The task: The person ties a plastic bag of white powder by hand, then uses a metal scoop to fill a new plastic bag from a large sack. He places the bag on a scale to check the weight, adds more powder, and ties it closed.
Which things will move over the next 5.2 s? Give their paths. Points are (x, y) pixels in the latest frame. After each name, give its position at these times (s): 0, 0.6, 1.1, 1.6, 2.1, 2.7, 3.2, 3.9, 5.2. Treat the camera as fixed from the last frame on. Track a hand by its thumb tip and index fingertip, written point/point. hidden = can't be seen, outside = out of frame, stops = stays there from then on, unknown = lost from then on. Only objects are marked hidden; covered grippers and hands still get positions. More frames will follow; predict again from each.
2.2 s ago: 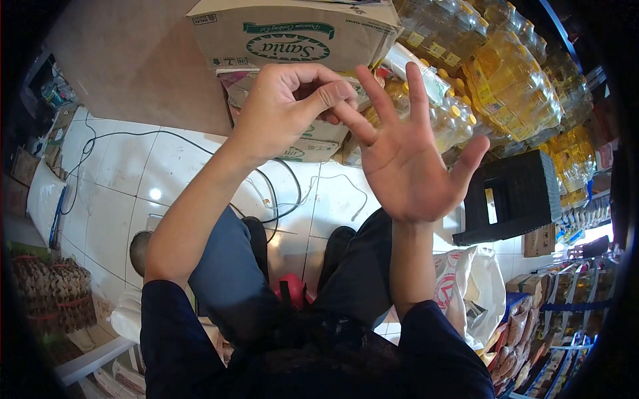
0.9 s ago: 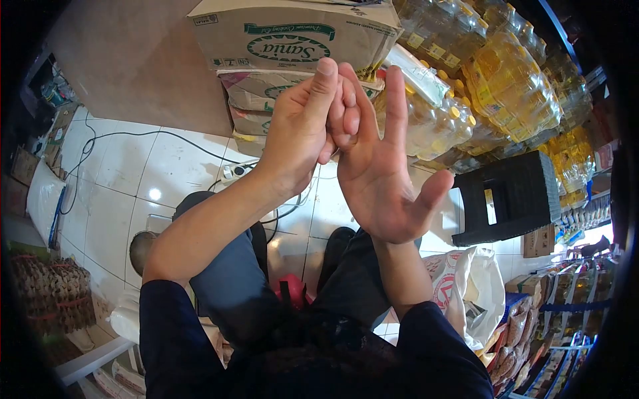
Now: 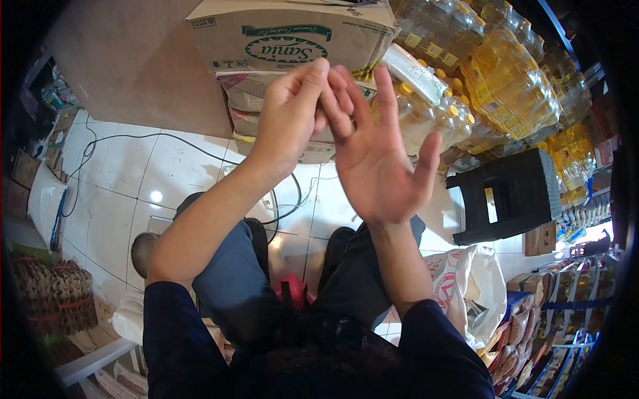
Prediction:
left hand: (328, 61)/(344, 81) (319, 91)/(319, 79) (284, 22)/outside (272, 52)/(282, 62) (305, 118)/(331, 86) (299, 151)/(306, 140) (298, 156)/(299, 145) (307, 171)/(301, 155) (312, 127)/(312, 106)
right hand: (450, 131)/(379, 67) (464, 123)/(402, 63) (296, 143)/(311, 122) (338, 132)/(332, 146) (340, 150)/(321, 151) (340, 151)/(333, 142) (409, 112)/(407, 93) (406, 62)/(411, 60) outside

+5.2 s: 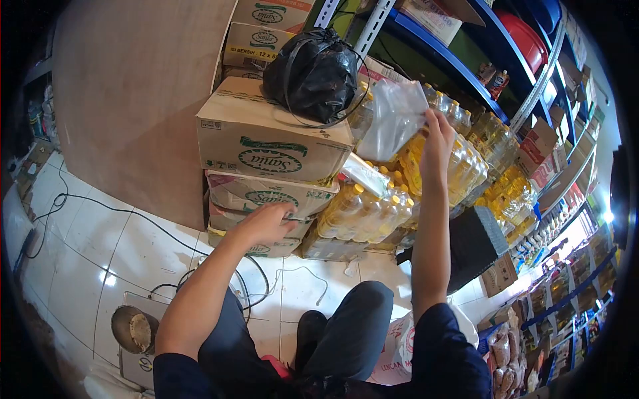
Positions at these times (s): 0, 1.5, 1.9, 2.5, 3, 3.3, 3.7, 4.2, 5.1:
clear plastic bag: (392, 120) (306, 220) (299, 228) (305, 229) (318, 242) (316, 255) (303, 239) (296, 260) (294, 234)
left hand: (296, 226)/(294, 209) (306, 195)/(303, 192) (294, 190)/(291, 188) (302, 202)/(295, 197) (312, 213)/(308, 218) (310, 213)/(307, 221) (284, 225)/(280, 222) (292, 227)/(289, 227) (347, 272)/(342, 272)
right hand: (429, 111)/(422, 113) (326, 209)/(320, 212) (339, 202)/(344, 193) (305, 233)/(313, 226) (316, 220)/(325, 234) (308, 224)/(318, 240) (321, 221)/(328, 225) (305, 244)/(302, 244) (273, 235)/(284, 210)

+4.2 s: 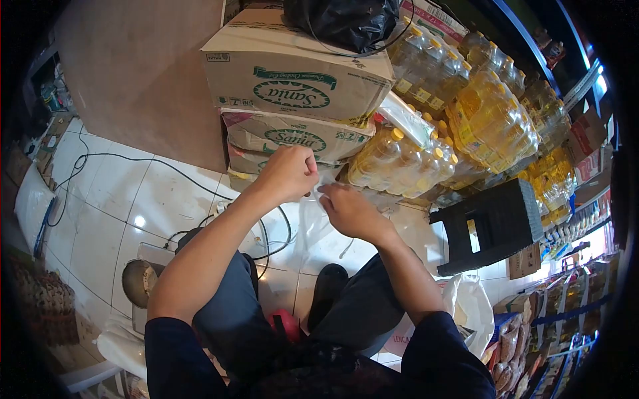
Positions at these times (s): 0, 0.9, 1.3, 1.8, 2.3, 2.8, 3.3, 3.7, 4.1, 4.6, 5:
clear plastic bag: (315, 214) (315, 182) (308, 200) (351, 217) (317, 160) (305, 141) (301, 158) (293, 164) (289, 156) (305, 197) (311, 208)
left hand: (312, 174)/(308, 173) (373, 237)/(367, 237) (384, 268)/(378, 265) (338, 162)/(328, 156) (264, 129)/(261, 139) (218, 124)/(220, 140) (227, 131)/(226, 144) (223, 135)/(223, 145) (211, 135)/(210, 150) (305, 149)/(293, 155) (324, 175)/(306, 178)
right hand: (327, 196)/(323, 195) (293, 182)/(308, 152) (278, 200)/(297, 157) (311, 200)/(301, 191) (355, 150)/(315, 168) (415, 138)/(380, 131) (387, 159)/(372, 141) (379, 163)/(366, 154) (373, 167)/(370, 138) (344, 189)/(339, 167) (328, 200)/(323, 194)

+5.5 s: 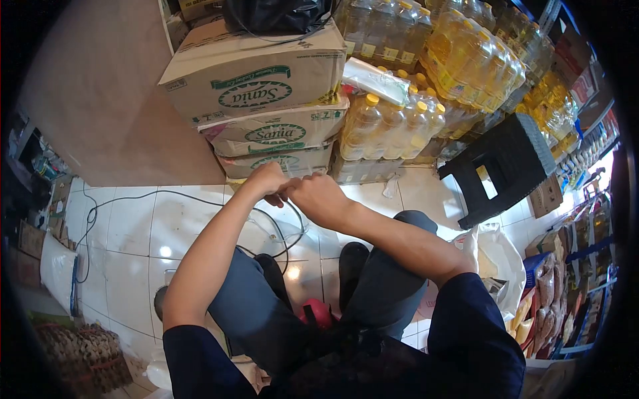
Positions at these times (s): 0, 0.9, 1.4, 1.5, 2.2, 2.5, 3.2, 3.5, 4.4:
clear plastic bag: (280, 211) (286, 202) (291, 199) (290, 195) (291, 200) (289, 197) (292, 198) (293, 198) (285, 197)
metal scoop: (493, 286) (493, 286) (493, 286) (493, 286) (487, 285) (497, 285) (481, 265) (483, 266) (488, 268)
left hand: (296, 186)/(282, 193) (273, 176)/(272, 176) (271, 168)/(267, 171) (268, 165)/(264, 169) (267, 168)/(261, 173) (264, 166)/(258, 171) (266, 168)/(261, 173) (265, 169)/(259, 174) (263, 173)/(258, 176)
right hand: (302, 198)/(296, 197) (313, 208)/(307, 199) (492, 225)/(493, 209) (510, 236)/(509, 228) (496, 283)/(496, 281) (501, 284)/(501, 279) (480, 265)/(482, 259) (481, 265)/(485, 259) (493, 277)/(498, 273)

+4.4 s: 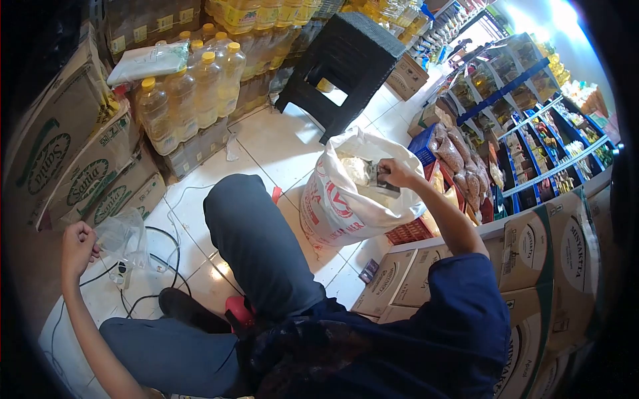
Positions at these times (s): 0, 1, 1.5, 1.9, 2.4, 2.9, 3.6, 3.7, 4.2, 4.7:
clear plastic bag: (123, 239) (115, 249) (115, 247) (120, 245) (111, 234) (103, 252) (141, 249) (150, 242) (190, 229) (190, 218)
metal scoop: (369, 174) (389, 157) (372, 119) (375, 125) (223, 103) (105, 204) (140, 203) (140, 203) (185, 205) (256, 110)
left hand: (92, 232)/(91, 238) (88, 229)/(86, 229) (83, 232)/(82, 235) (86, 229)/(85, 234) (80, 226)/(81, 225) (79, 232)/(79, 231) (128, 196)/(130, 199) (135, 188)/(138, 192) (165, 209)/(168, 210) (155, 207)/(158, 208)
right hand: (381, 179)/(384, 173) (407, 172)/(406, 167) (387, 136)/(386, 128) (392, 136)/(392, 130) (279, 98)/(274, 85) (133, 178)/(133, 168) (150, 185)/(148, 177) (152, 179)/(149, 169) (181, 208)/(175, 199) (274, 90)/(266, 78)

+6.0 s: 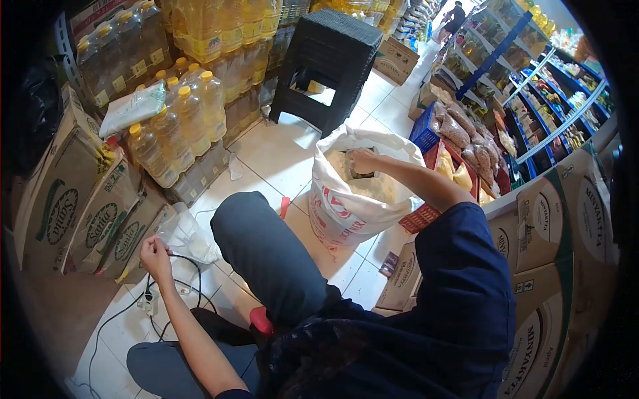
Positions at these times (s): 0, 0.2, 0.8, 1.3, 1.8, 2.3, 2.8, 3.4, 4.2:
clear plastic bag: (187, 234) (188, 235) (188, 236) (188, 238) (186, 239) (187, 243) (185, 240) (178, 240) (167, 253)
metal scoop: (356, 166) (359, 167) (362, 170) (363, 166) (373, 163) (369, 166) (373, 157) (314, 115) (177, 202)
left hand: (157, 238)/(160, 237) (157, 237)/(160, 237) (157, 238)/(160, 238) (157, 239)/(160, 238) (156, 240)/(158, 239) (155, 240)/(159, 239) (155, 239)/(158, 239) (150, 241)/(153, 241) (147, 246)/(150, 246)
right hand: (353, 165)/(355, 162) (356, 163)/(359, 163) (359, 161)/(363, 164) (370, 156)/(375, 163) (387, 154)/(390, 159) (381, 155)/(383, 160) (390, 149)/(392, 159) (332, 91)/(335, 102) (172, 179)/(184, 182)

